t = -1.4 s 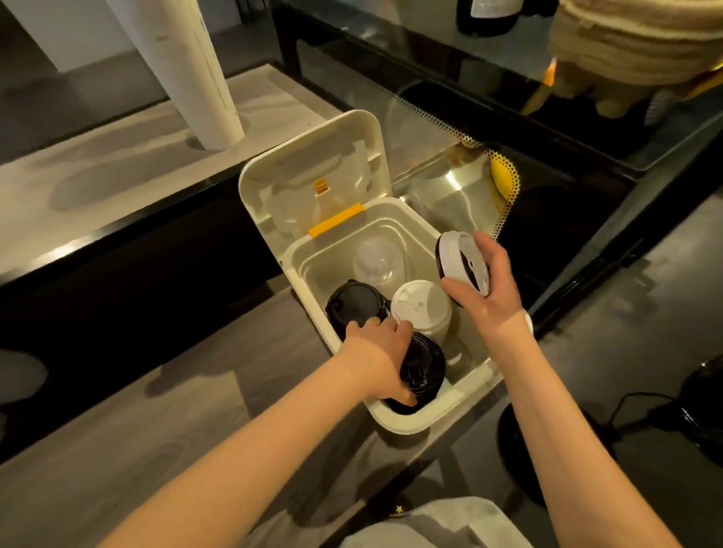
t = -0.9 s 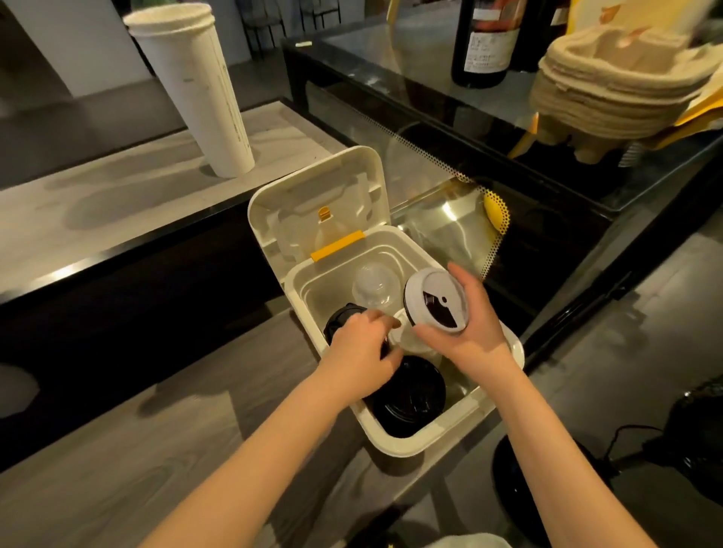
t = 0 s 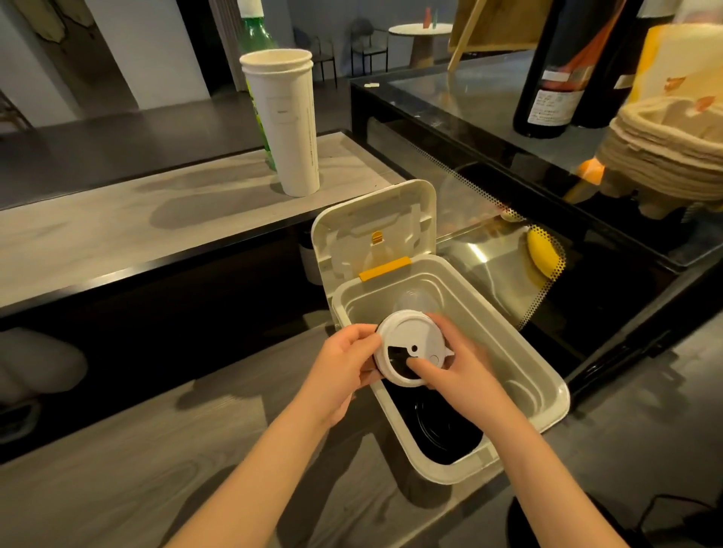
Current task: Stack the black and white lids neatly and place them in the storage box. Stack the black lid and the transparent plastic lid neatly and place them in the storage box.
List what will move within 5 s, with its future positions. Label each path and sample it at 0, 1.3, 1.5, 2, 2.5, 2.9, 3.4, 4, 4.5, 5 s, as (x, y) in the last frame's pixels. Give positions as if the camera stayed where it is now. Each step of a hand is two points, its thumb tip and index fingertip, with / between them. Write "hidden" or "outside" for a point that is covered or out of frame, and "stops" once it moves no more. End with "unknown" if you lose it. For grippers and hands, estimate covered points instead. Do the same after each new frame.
white cup lid: (411, 348) (450, 352) (453, 357) (449, 362) (456, 358) stops
black sip lid: (396, 360) (381, 319) (386, 319) (391, 324) (414, 342) (457, 386) (442, 418) stops
left hand: (381, 335)/(394, 335) (371, 303)/(374, 304) (375, 304)/(380, 305) (378, 309)/(384, 312) (401, 323)/(400, 319) (408, 350)/(398, 326) (391, 385)/(381, 348) (224, 430)/(215, 389) outside outside
right hand: (406, 361)/(413, 318) (452, 352)/(454, 323) (459, 354)/(450, 320) (459, 381)/(427, 338) (445, 353)/(433, 291) (447, 415)/(433, 353) (440, 439)/(435, 390) (282, 411)/(291, 369) outside outside

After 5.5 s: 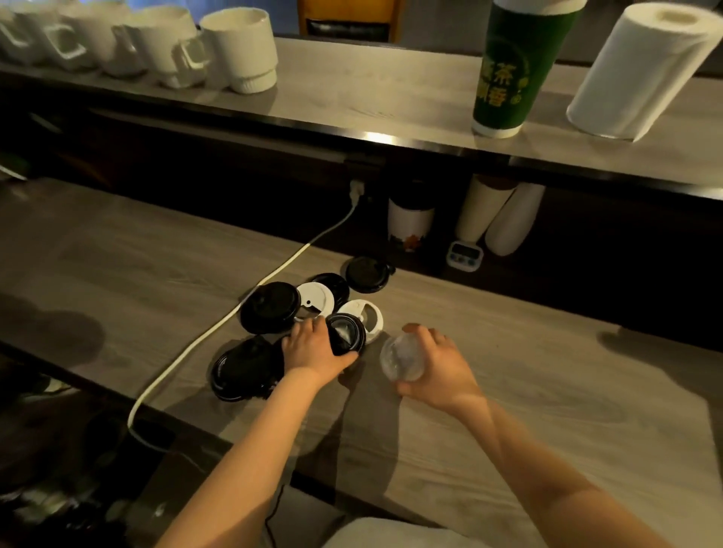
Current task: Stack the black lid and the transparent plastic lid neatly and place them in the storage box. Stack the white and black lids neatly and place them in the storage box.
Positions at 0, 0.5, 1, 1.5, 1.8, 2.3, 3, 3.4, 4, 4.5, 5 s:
transparent plastic lid: (402, 357) (474, 345) outside outside outside outside outside outside outside outside hidden
black sip lid: (343, 334) (367, 335) (654, 379) outside outside outside outside outside outside outside hidden
left hand: (354, 350)/(318, 313) (383, 356)/(342, 310) (682, 428)/(633, 325) outside outside outside outside outside outside (672, 439)/(633, 373) (388, 363)/(371, 326)
right hand: (396, 385)/(404, 329) (452, 368)/(480, 311) outside outside outside outside outside outside outside outside (445, 382)/(442, 354)

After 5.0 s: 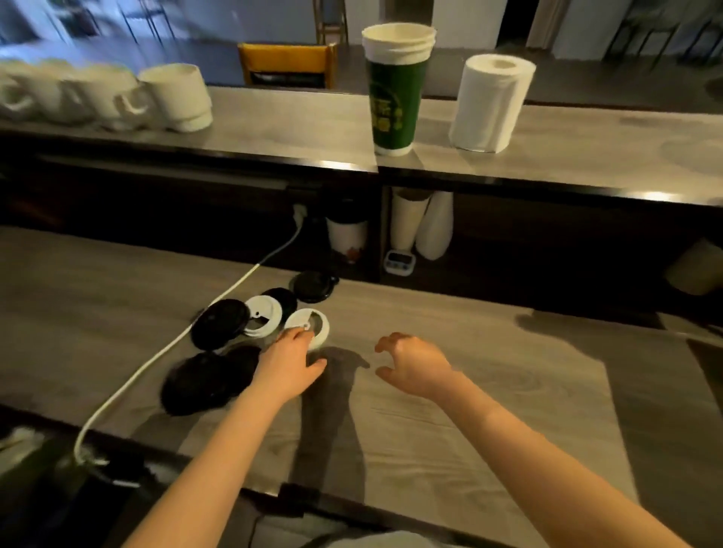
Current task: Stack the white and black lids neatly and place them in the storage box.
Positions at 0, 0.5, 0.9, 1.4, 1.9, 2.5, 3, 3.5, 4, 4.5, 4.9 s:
white cup lid: (262, 315) (266, 310) (272, 312) (287, 295) (325, 305) (320, 334) (336, 306) (360, 295) (410, 300) (688, 380) outside
white cup lid: (307, 328) (299, 326) (304, 328) (336, 287) (328, 308) (321, 338) (334, 310) (357, 299) (407, 303) (677, 382) outside
black sip lid: (279, 302) (279, 302) (279, 302) (279, 302) (279, 302) (279, 302) (282, 302) (287, 312) (338, 298) (543, 331) outside
left hand: (325, 355)/(311, 325) (266, 326)/(257, 287) (275, 327)/(266, 286) (293, 278)/(271, 280) (315, 298)/(311, 287) (310, 329)/(306, 319) (285, 299)/(270, 284) (293, 315)/(278, 285) (349, 309)/(327, 265) (577, 357)/(561, 284) outside
right hand: (376, 365)/(375, 343) (294, 338)/(312, 302) (298, 340)/(319, 302) (343, 280)/(345, 271) (336, 288)/(336, 277) (318, 369)/(319, 302) (324, 331)/(339, 277) (346, 316)/(367, 266) (387, 325)/(418, 267) (639, 399)/(707, 340) outside

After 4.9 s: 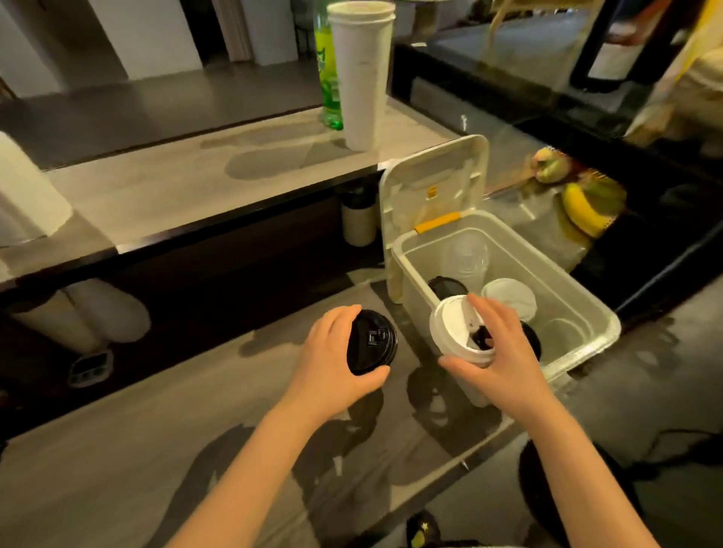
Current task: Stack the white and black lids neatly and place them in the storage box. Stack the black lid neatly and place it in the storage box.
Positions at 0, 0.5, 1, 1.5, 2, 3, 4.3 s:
white cup lid: (463, 330) (521, 277) (509, 289) (512, 297) (513, 296) (517, 294) hidden
white cup lid: (460, 333) (518, 283) (505, 295) (508, 303) hidden hidden hidden
black sip lid: (371, 342) (433, 313) (446, 300) (442, 302) (474, 299) (492, 357) hidden
left hand: (390, 360)/(363, 296) (468, 322)/(440, 267) (483, 308)/(453, 252) (480, 311)/(448, 256) (507, 317)/(484, 240) (495, 350)/(479, 319) outside
right hand: (439, 359)/(465, 293) (509, 301)/(508, 258) (506, 303)/(497, 278) (514, 311)/(503, 287) (497, 278)/(491, 265) (509, 350)/(505, 322) outside/(24, 508)

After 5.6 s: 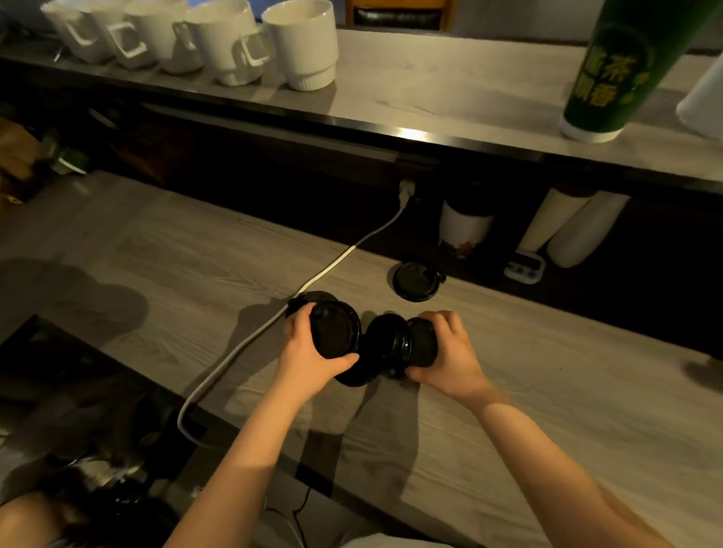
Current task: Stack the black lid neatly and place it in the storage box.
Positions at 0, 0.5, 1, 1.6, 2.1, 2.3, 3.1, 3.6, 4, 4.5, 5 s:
black lid with tab: (334, 329) (426, 350) (496, 391) (395, 368) (346, 336) (359, 338) (660, 402) outside outside outside hidden
black lid with tab: (418, 342) (498, 348) (506, 384) (396, 362) (345, 331) (358, 333) (645, 390) outside outside outside outside
black sip lid: (386, 341) (386, 341) (386, 341) (386, 341) (395, 348) (423, 354) outside outside hidden outside outside
left hand: (354, 356)/(312, 300) (438, 380)/(398, 306) (479, 386)/(467, 342) (385, 373)/(375, 351) (336, 338)/(326, 319) (348, 337)/(329, 319) (598, 373)/(591, 351) outside outside outside outside
right hand: (404, 373)/(415, 321) (465, 364)/(497, 309) (475, 411)/(482, 329) (434, 390)/(423, 329) (387, 375)/(387, 322) (410, 380)/(414, 330) outside outside outside outside outside

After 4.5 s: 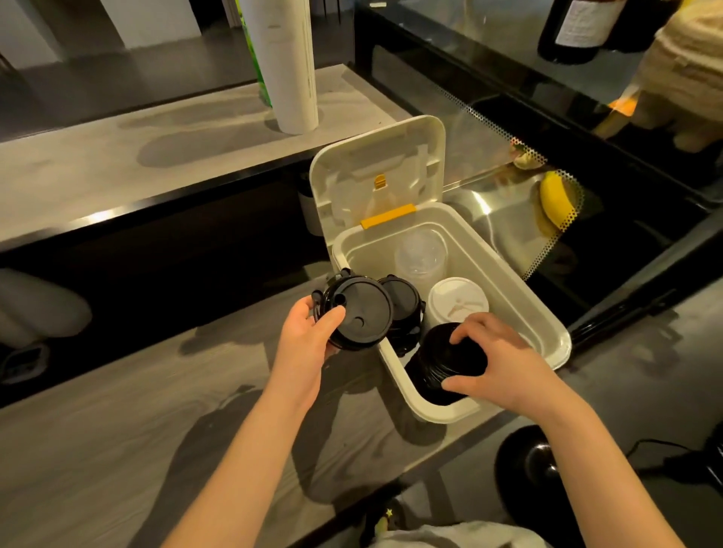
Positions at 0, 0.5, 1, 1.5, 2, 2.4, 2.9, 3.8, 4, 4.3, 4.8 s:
black lid with tab: (359, 315) (398, 282) (404, 276) (397, 310) hidden hidden hidden hidden hidden hidden hidden
black lid with tab: (360, 311) (400, 275) (404, 268) (396, 303) (394, 308) (394, 308) hidden hidden hidden hidden hidden
left hand: (342, 308)/(331, 292) (384, 272)/(378, 258) (369, 271)/(349, 246) (367, 280)/(353, 250) (349, 280)/(333, 250) (212, 345)/(185, 302) outside outside outside outside outside
right hand: (441, 378)/(448, 344) (404, 280)/(405, 244) (408, 268)/(411, 249) (404, 289)/(398, 275) (382, 269)/(382, 253) (256, 313)/(245, 275) outside outside outside outside outside

